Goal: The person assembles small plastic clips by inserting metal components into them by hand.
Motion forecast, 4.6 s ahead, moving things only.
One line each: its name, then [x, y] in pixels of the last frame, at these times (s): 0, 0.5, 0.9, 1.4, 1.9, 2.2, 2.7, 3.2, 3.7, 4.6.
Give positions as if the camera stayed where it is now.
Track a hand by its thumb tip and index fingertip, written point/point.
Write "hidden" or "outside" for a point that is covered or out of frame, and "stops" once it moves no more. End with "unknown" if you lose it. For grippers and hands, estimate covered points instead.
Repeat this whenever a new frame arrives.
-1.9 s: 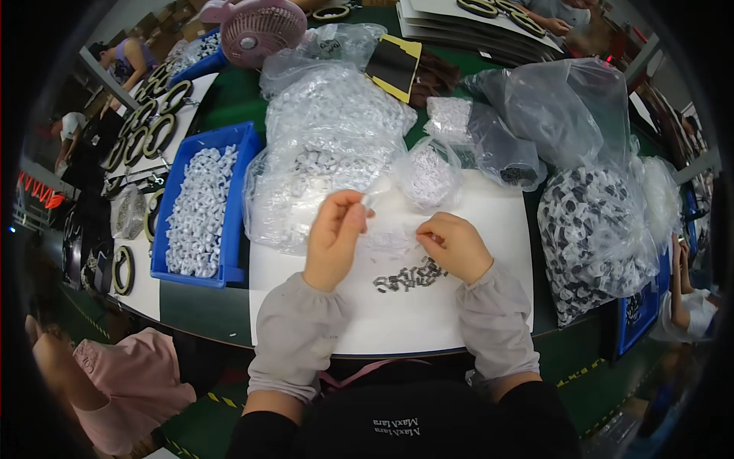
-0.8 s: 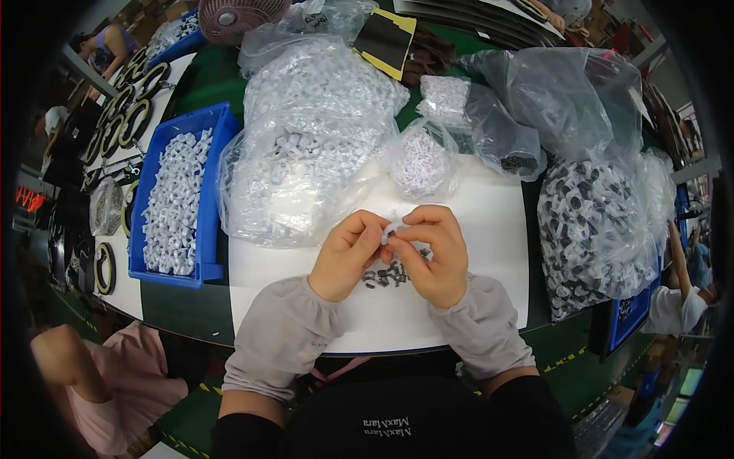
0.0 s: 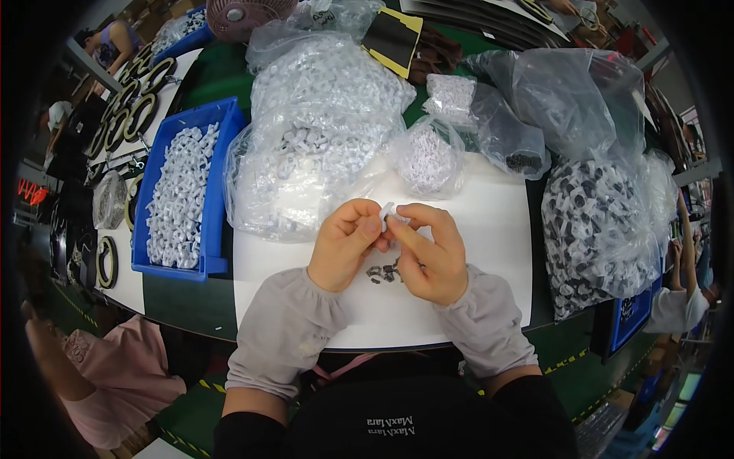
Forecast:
white plastic clip: [388, 213] [381, 217] [332, 192] [360, 215] [392, 235] [382, 228] hidden hidden hidden hidden
white plastic clip: hidden hidden hidden hidden hidden hidden hidden [319, 184] [295, 174] [387, 215]
left hand: [372, 219]/[380, 213] [374, 233]/[377, 217] [317, 200]/[335, 195] [365, 230]/[363, 214] [394, 257]/[385, 235] [384, 249]/[371, 231] [198, 192]/[215, 157] [321, 188]/[317, 179] [289, 179]/[296, 169] [366, 212]/[380, 201]
right hand: [409, 248]/[395, 222] [412, 250]/[388, 224] [380, 257]/[375, 250] [390, 237]/[392, 232] [400, 242]/[405, 234] [402, 252]/[395, 226] [405, 235]/[398, 210] [393, 234]/[390, 223] [378, 271]/[377, 270] [400, 238]/[405, 230]

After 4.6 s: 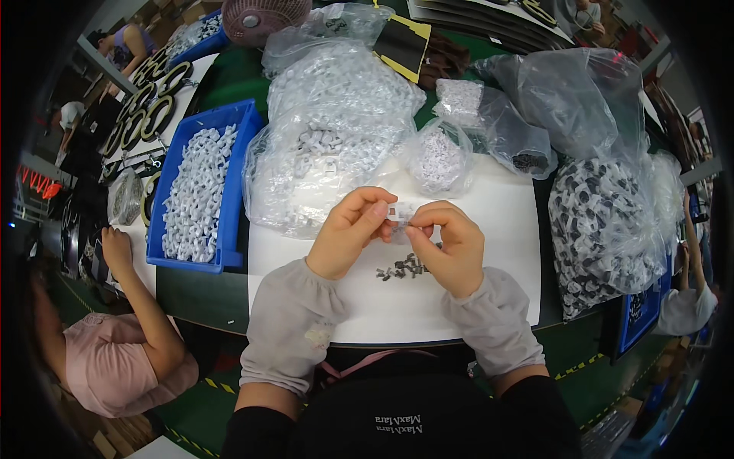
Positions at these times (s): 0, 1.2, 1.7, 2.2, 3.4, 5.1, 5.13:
white plastic clip: [399, 211] [393, 210] [355, 191] [347, 186] [395, 225] hidden hidden
left hand: [379, 208]/[392, 198] [378, 213]/[384, 207] [350, 202]/[362, 193] [335, 195]/[351, 184] [392, 243]/[390, 221] [296, 173]/[287, 166] [297, 173]/[288, 166]
right hand: [412, 233]/[416, 225] [404, 244]/[396, 218] [392, 240]/[389, 230] [367, 245]/[372, 242] unknown

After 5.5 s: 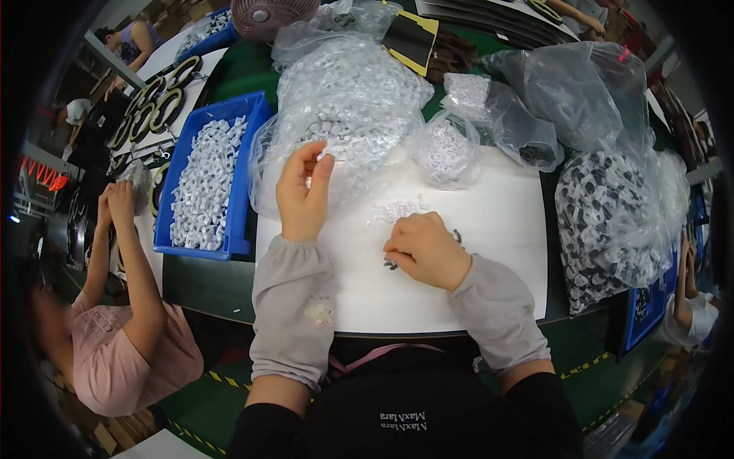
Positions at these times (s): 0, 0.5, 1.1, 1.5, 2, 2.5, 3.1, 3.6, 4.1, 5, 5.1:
white plastic clip: [320, 156] [364, 178] [413, 210] [405, 201] [401, 199] [366, 179] [381, 197] [395, 206] [403, 216] hidden hidden
left hand: [332, 159]/[326, 149] [362, 183]/[361, 171] [392, 211]/[404, 205] [387, 206]/[396, 197] [391, 209]/[394, 194] [362, 189]/[373, 181] [381, 210]/[385, 197] [393, 220]/[392, 208] [404, 236]/[395, 217] [314, 164]/[312, 149] [314, 163]/[311, 148]
right hand: [395, 255]/[394, 256] [400, 249]/[397, 248] [419, 225]/[425, 215] [411, 234]/[412, 207] [422, 232]/[410, 202] [407, 224]/[401, 210] [414, 213]/[413, 207] [418, 217]/[421, 208] [417, 225]/[423, 221] [418, 208]/[425, 206] [417, 209]/[424, 208]

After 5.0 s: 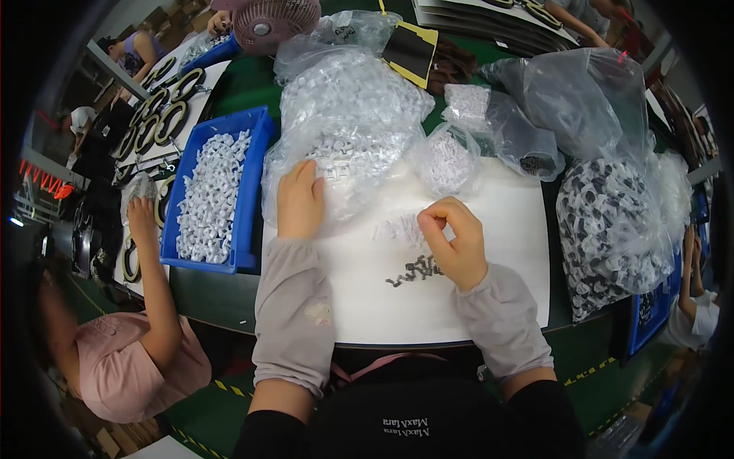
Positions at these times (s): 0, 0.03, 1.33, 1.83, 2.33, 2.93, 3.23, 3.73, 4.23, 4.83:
white plastic clip: hidden hidden [396, 212] [418, 225] [408, 215] [384, 205] [386, 205] [398, 218] [410, 227] [251, 180]
left hand: [318, 179]/[316, 164] [318, 178]/[315, 163] [379, 202]/[393, 208] [398, 223]/[408, 225] [398, 224]/[398, 215] [382, 212]/[390, 211] [381, 214]/[392, 210] [397, 232]/[395, 219] [408, 249]/[399, 231] [245, 196]/[262, 172]
right hand: [420, 222]/[427, 221] [419, 223]/[426, 222] [418, 240]/[423, 233] [422, 240]/[425, 230] [422, 246]/[417, 223] [448, 215]/[446, 206] [438, 223]/[436, 218] [431, 224]/[426, 218] [422, 241]/[428, 234] [418, 229]/[434, 219]

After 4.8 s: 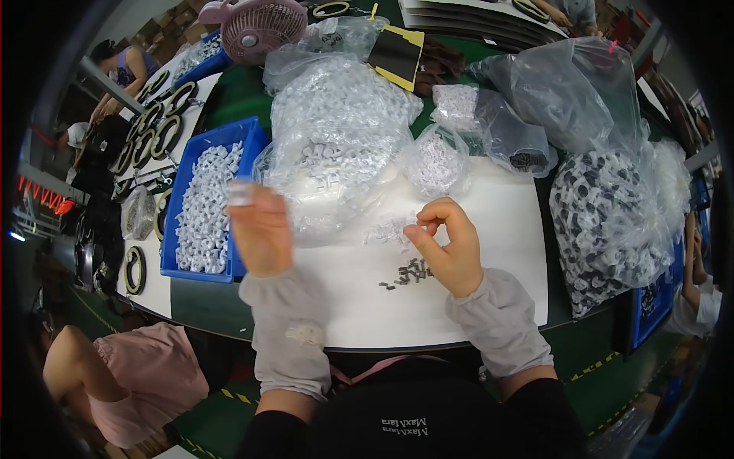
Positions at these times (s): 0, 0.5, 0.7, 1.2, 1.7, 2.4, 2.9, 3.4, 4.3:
white plastic clip: hidden hidden [318, 186] [335, 202] [363, 239] hidden hidden [390, 217] [392, 219]
left hand: [234, 209]/[250, 185] [320, 189]/[320, 175] [319, 192]/[318, 177] [338, 200]/[340, 195] [381, 241]/[376, 237] [387, 239]/[385, 238] [384, 243]/[384, 252] [383, 224]/[390, 213] [377, 226]/[384, 218]
right hand: [406, 232]/[421, 221] [410, 227]/[417, 226] [400, 247]/[403, 244] [388, 285]/[388, 284] [391, 265]/[391, 258] [396, 242]/[397, 236] [400, 239]/[403, 234] [406, 234]/[409, 225] [405, 252]/[393, 229]

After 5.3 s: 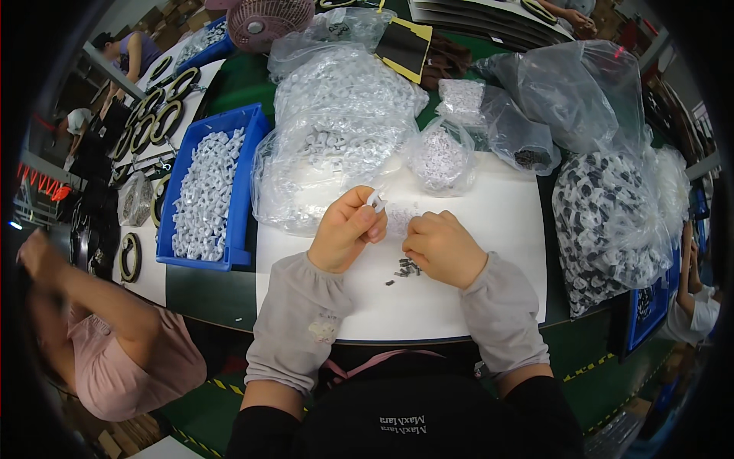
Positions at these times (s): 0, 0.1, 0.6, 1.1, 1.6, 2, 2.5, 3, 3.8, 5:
white plastic clip: [375, 201] [375, 200] [375, 201] [385, 215] [397, 223] [395, 230] [368, 206] hidden hidden hidden
left hand: [368, 207]/[380, 203] [368, 208]/[380, 202] [366, 208]/[378, 202] [376, 225]/[387, 216] [395, 244]/[392, 225] [393, 251]/[383, 230] [364, 215]/[353, 203] [309, 165]/[309, 154] [328, 176]/[349, 169] [395, 231]/[396, 222]
right hand: [410, 254]/[412, 255] [411, 253]/[413, 256] [410, 252]/[412, 254] [408, 234]/[407, 221] [406, 236]/[410, 229] [402, 241]/[405, 235] [406, 244]/[393, 214] [416, 228]/[409, 206] [406, 266]/[406, 266] [406, 228]/[408, 215]

